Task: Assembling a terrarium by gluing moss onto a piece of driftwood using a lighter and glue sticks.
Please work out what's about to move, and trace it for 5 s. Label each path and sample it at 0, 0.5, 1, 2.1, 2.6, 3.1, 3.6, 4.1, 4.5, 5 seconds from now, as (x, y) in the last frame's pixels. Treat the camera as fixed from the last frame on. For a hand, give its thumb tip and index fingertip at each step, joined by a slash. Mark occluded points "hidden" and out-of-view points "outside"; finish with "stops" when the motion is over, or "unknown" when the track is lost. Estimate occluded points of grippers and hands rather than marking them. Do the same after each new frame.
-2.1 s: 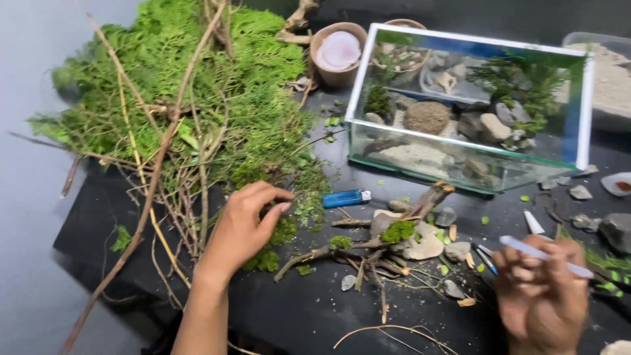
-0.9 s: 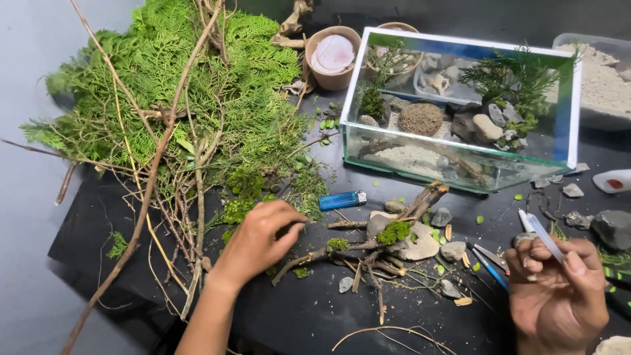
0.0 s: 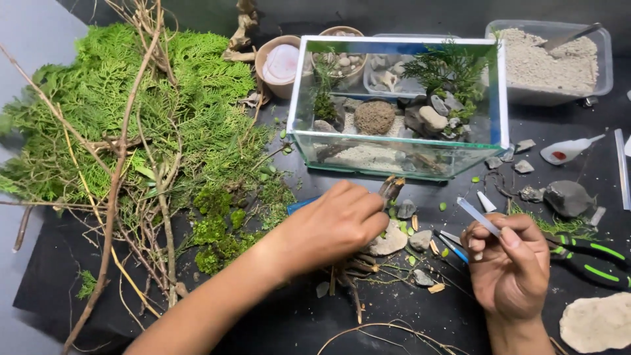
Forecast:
short translucent glue stick: (481, 219) (485, 219) (471, 218) (371, 221) (372, 216) (378, 213) (386, 211) (388, 228) (393, 225) (381, 226)
left hand: (365, 222)/(363, 227) (376, 229)/(367, 237) (340, 207)/(354, 197) (358, 252)/(341, 234) (356, 250)/(342, 236) (355, 248)/(360, 211) (352, 248)/(365, 212) (350, 248)/(367, 211) (350, 248)/(362, 217) (353, 247)/(355, 224)
right hand: (504, 236)/(498, 228) (509, 235)/(503, 227) (495, 240)/(495, 233) (383, 239)/(384, 226) (380, 236)/(381, 221) (388, 231)/(385, 219) (392, 231)/(392, 208) (388, 244)/(387, 226) (390, 240)/(392, 223) (382, 241)/(382, 223)

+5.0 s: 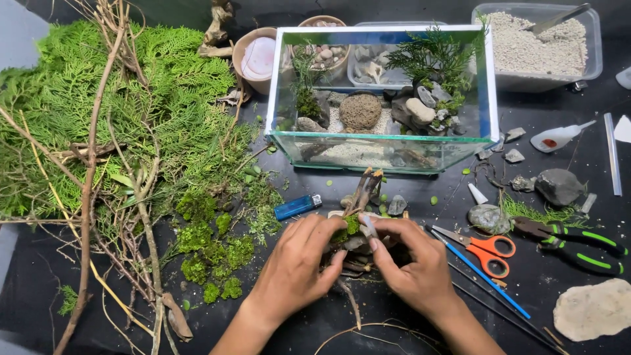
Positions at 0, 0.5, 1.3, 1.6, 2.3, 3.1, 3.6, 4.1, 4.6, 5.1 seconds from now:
short translucent glue stick: (371, 227) (400, 227) (387, 231) (390, 228) (413, 217) (408, 220) (444, 215) (413, 204) (386, 222) (382, 223)
left hand: (342, 250)/(344, 228) (344, 252)/(342, 225) (342, 251)/(343, 217) (343, 251)/(343, 217) (342, 254)/(341, 217) (351, 247)/(344, 212) (337, 227)/(346, 203) (376, 221)/(369, 215) (366, 213)/(364, 199) (351, 206)/(348, 203)
right hand: (373, 243)/(371, 224) (393, 239)/(398, 223) (381, 243)/(381, 230) (384, 241)/(383, 229) (408, 230)/(405, 214) (383, 229)/(380, 210) (421, 227)/(413, 197) (416, 224)/(415, 183) (389, 229)/(386, 217) (391, 233)/(383, 225)

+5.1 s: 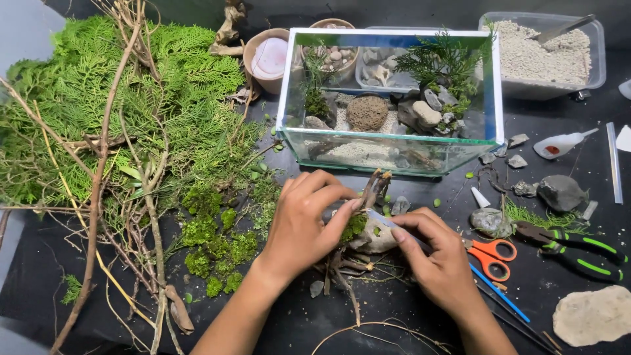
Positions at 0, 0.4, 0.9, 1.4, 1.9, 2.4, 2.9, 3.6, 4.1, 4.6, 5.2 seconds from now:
short translucent glue stick: (386, 222) (399, 226) (395, 227) (386, 223) (389, 222) (418, 212) (465, 210) (432, 228) (416, 239) (367, 302) (359, 302)
branched driftwood with moss: (349, 235) (348, 235) (346, 236) (349, 237) (347, 236) (347, 236) (343, 229) (345, 221) (343, 228) (345, 235) (345, 237)
left hand: (357, 203)/(355, 200) (348, 214)/(347, 209) (313, 210)/(323, 193) (354, 254)/(342, 219) (349, 253)/(343, 220) (347, 253)/(344, 218) (328, 220)/(334, 205) (329, 224)/(333, 206) (344, 253)/(333, 210) (344, 254)/(338, 217) (336, 215)/(338, 198)
right hand: (395, 232)/(388, 224) (396, 230)/(394, 222) (396, 231)/(392, 227) (395, 230)/(389, 229) (397, 227)/(391, 223) (434, 219)/(413, 222) (460, 220)/(440, 213) (411, 222)/(413, 215) (404, 234)/(401, 228) (348, 298)/(370, 286) (349, 293)/(361, 290)

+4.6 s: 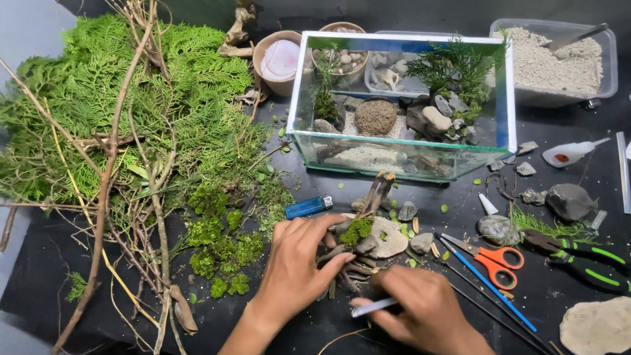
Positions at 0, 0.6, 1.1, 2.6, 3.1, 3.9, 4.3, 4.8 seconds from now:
short translucent glue stick: (374, 307) (366, 306) (363, 305) (400, 232) (393, 232) (397, 225) (448, 232) (433, 279)
left hand: (352, 258)/(346, 220) (345, 218)/(347, 201) (332, 212)/(331, 209) (345, 262)/(336, 244) (344, 261)/(336, 244) (346, 263)/(336, 248) (345, 262)/(336, 244) (345, 268)/(337, 241)
right hand: (355, 302)/(378, 290) (356, 297)/(367, 295) (355, 297)/(369, 295) (384, 231)/(376, 218) (381, 232)/(377, 220) (389, 226)/(388, 218) (430, 228)/(428, 228) (416, 277)/(415, 268)

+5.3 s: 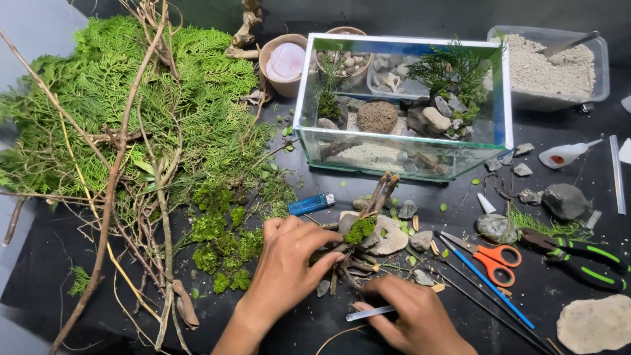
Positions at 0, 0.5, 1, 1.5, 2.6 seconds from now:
short translucent glue stick: (370, 313) (365, 315) (369, 311) (399, 283) (385, 262)
left hand: (346, 260)/(341, 237) (346, 257)/(342, 237) (344, 258)/(339, 236) (339, 258)/(335, 238) (336, 249)/(323, 241)
right hand: (359, 308)/(365, 292) (358, 306)/(362, 296) (366, 306)/(364, 297) (387, 289)/(390, 271) (377, 249)/(385, 248)

